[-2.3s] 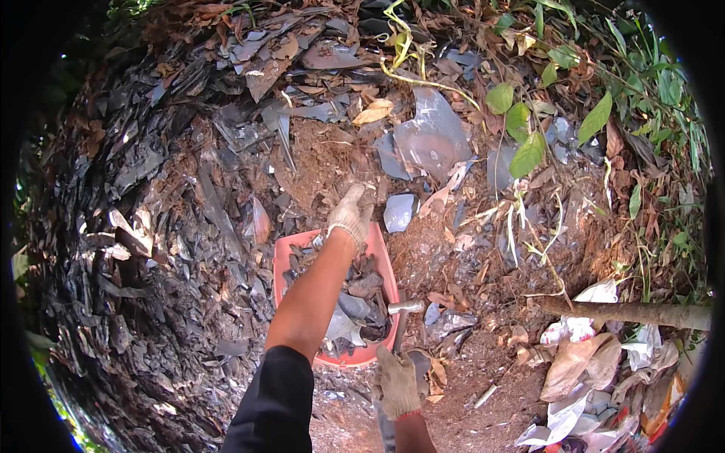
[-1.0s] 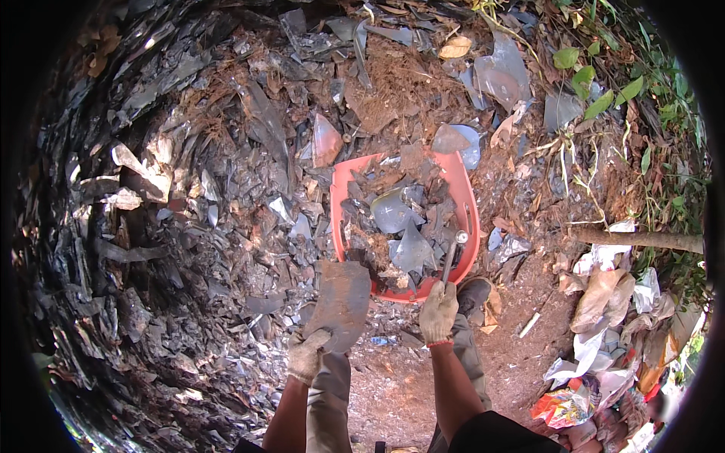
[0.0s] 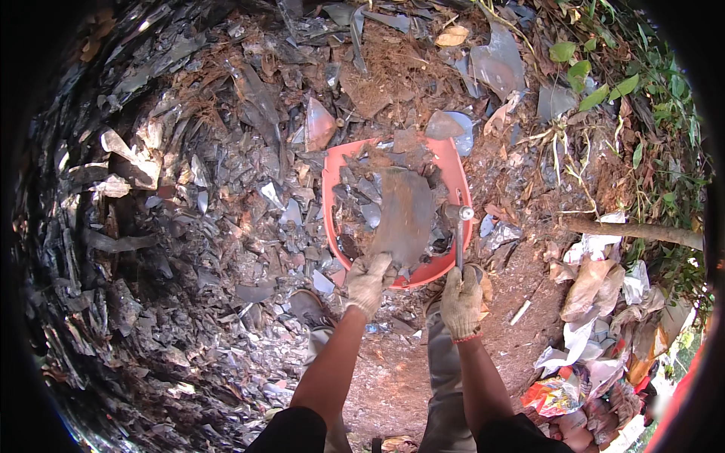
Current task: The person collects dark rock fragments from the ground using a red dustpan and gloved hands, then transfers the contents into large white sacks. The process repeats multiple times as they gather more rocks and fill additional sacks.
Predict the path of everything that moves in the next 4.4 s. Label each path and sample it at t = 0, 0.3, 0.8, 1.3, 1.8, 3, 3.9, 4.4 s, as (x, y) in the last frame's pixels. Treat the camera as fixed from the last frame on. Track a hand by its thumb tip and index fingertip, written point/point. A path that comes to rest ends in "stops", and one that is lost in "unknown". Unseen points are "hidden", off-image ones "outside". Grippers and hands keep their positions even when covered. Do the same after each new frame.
metal hammer: (460, 232) (455, 215) (426, 185) (449, 260) (467, 255) (484, 241) (434, 236) (470, 264)
flat dirty gray shard: (404, 215) (419, 182) hidden hidden hidden hidden hidden hidden
small blue-gray shard: (460, 133) (460, 133) (460, 133) (460, 133) (460, 137) (446, 247) hidden hidden
large curved gray shard: (497, 62) (497, 62) (497, 62) (497, 62) (497, 62) (488, 94) (383, 212) (390, 214)
left hand: (386, 261)/(385, 260) (393, 270)/(392, 267) (404, 271)/(391, 252) (429, 209)/(413, 178) (452, 130)/(444, 114) (469, 103)/(463, 107) (394, 231)/(391, 229) (400, 282)/(374, 257)
right hand: (454, 269)/(457, 274) (443, 242)/(445, 246) (428, 215)/(433, 220) (443, 289)/(441, 301) (463, 284)/(457, 300) (474, 267)/(467, 280) (430, 271)/(432, 277) (454, 275)/(452, 281)

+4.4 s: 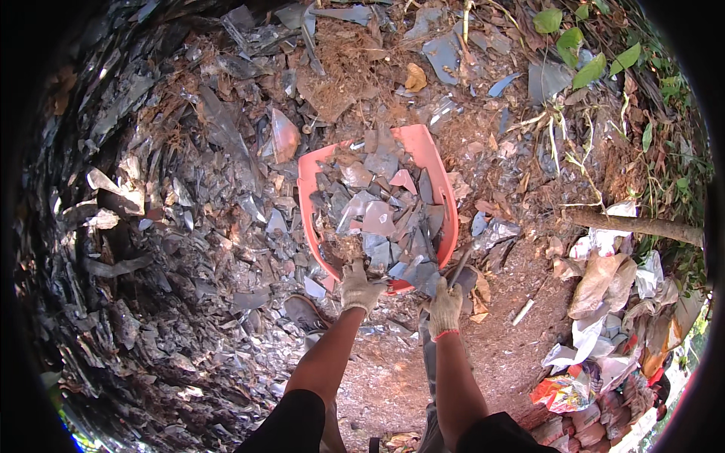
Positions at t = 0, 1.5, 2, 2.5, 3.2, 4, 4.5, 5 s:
red plastic dustpan: (377, 208) (377, 208) (377, 208) (377, 208) (384, 215) (371, 302) outside outside
metal hammer: (461, 266) (422, 237) (445, 222) (489, 226) hidden hidden hidden hidden
left hand: (387, 287)/(361, 261) (389, 225)/(376, 223) (396, 234)/(387, 235) (361, 251)/(345, 242) (332, 243)/(333, 242) (262, 298)/(279, 324) outside outside
right hand: (443, 279)/(442, 284) (414, 275)/(415, 273) (423, 262)/(427, 258) (475, 258)/(471, 259) (454, 192)/(450, 200) (464, 306)/(473, 283) outside outside

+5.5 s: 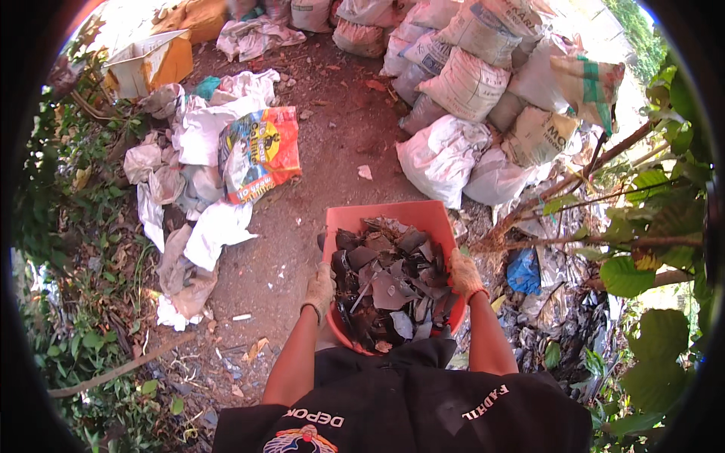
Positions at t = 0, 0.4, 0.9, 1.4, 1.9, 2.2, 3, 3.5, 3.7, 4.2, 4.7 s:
red plastic dustpan: (391, 279) (378, 132) (351, 33) outside outside outside outside outside outside outside outside
left hand: (329, 261)/(337, 276) (317, 123)/(317, 143) (311, 34)/(304, 49) outside/(327, 10) outside/(360, 7) outside/(363, 1) (363, 0)/(360, 5) outside/(364, 3) outside/(351, 2) outside outside
right hand: (457, 248)/(453, 265) (443, 134)/(437, 149) (395, 39)/(398, 51) outside/(398, 1) outside (413, 4)/(415, 12) outside outside outside outside outside

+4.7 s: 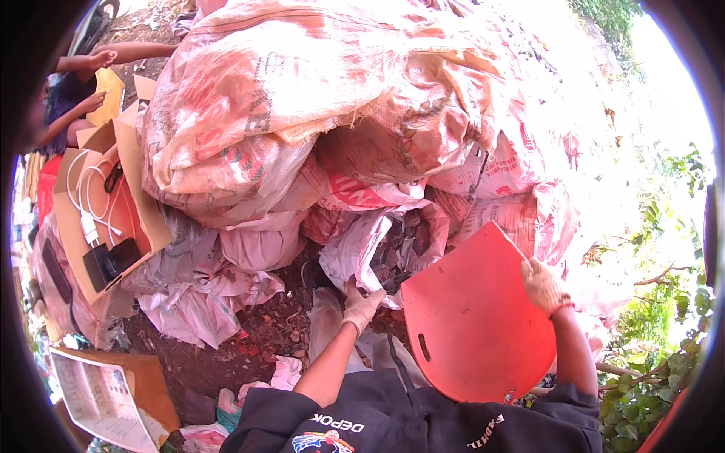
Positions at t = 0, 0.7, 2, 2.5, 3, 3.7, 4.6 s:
open white woven sack: (385, 249) (383, 252) (405, 262) (413, 265) (412, 261) (413, 257) (407, 257)
left hand: (382, 292)/(353, 277) (397, 295)/(382, 296) (426, 309)/(424, 317) (411, 275)/(382, 272) (401, 252)/(379, 247) (381, 265)/(370, 256) (376, 254)/(349, 243)
right hand: (525, 264)/(530, 271) (455, 345)/(459, 344) (426, 265)/(424, 260) (452, 247)/(451, 244) (452, 256)/(453, 254) (463, 245)/(469, 246) (441, 228)/(441, 216)

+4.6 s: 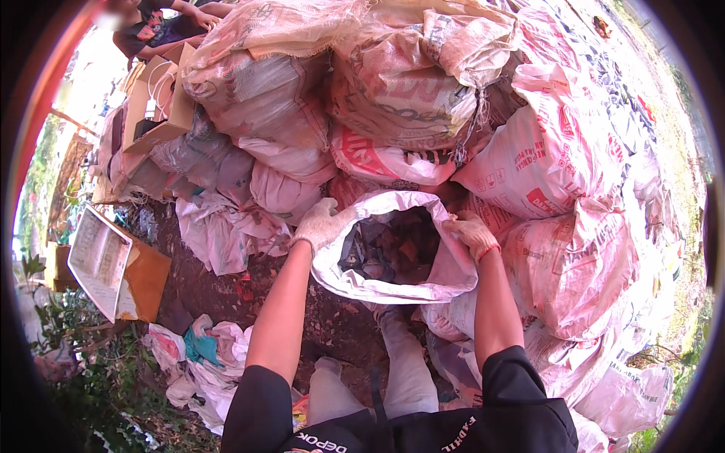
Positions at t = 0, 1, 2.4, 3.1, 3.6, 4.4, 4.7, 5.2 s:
red plastic dustpan: hidden (340, 451) (350, 443) outside outside stops
left hand: (350, 221)/(333, 204) (347, 452)/(342, 451) outside outside outside outside outside outside
right hand: (445, 229)/(456, 221) (413, 362)/(421, 355) (338, 425)/(331, 417) outside outside outside outside outside

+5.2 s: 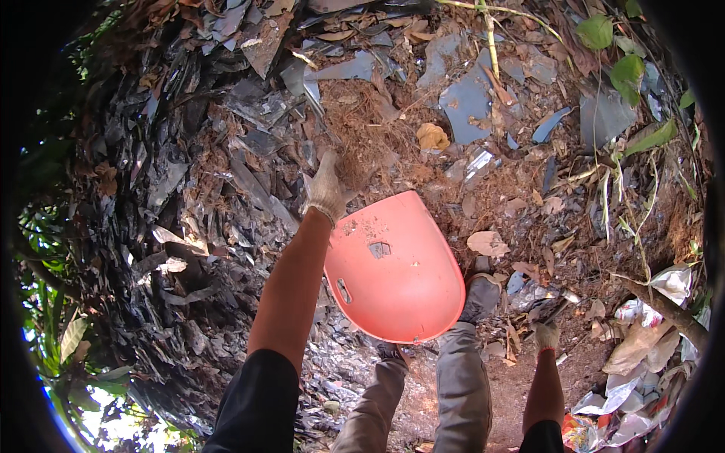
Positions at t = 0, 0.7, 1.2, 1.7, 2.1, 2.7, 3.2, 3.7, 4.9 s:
metal hammer: (560, 308) (541, 317) (477, 292) (372, 279) (353, 329) (363, 291) (365, 298) (359, 289) (364, 288)
brown soil-covered shard: (353, 159) (270, 187) (360, 265) (359, 269) hidden hidden hidden hidden hidden
left hand: (332, 151)/(340, 154) (343, 190)/(348, 197) (393, 284)/(394, 280) (401, 295)/(397, 284) (391, 250)/(387, 247) (387, 170)/(384, 173) (382, 161)/(390, 164) (364, 162)/(386, 155) (356, 259)/(371, 276)
right hand: (534, 320)/(535, 318) (534, 320)/(531, 326) (499, 311)/(498, 316) (426, 292)/(433, 288) (407, 350)/(413, 355) (403, 323)/(411, 332) (409, 322)/(421, 336) (410, 318)/(422, 330) (419, 308)/(427, 323)

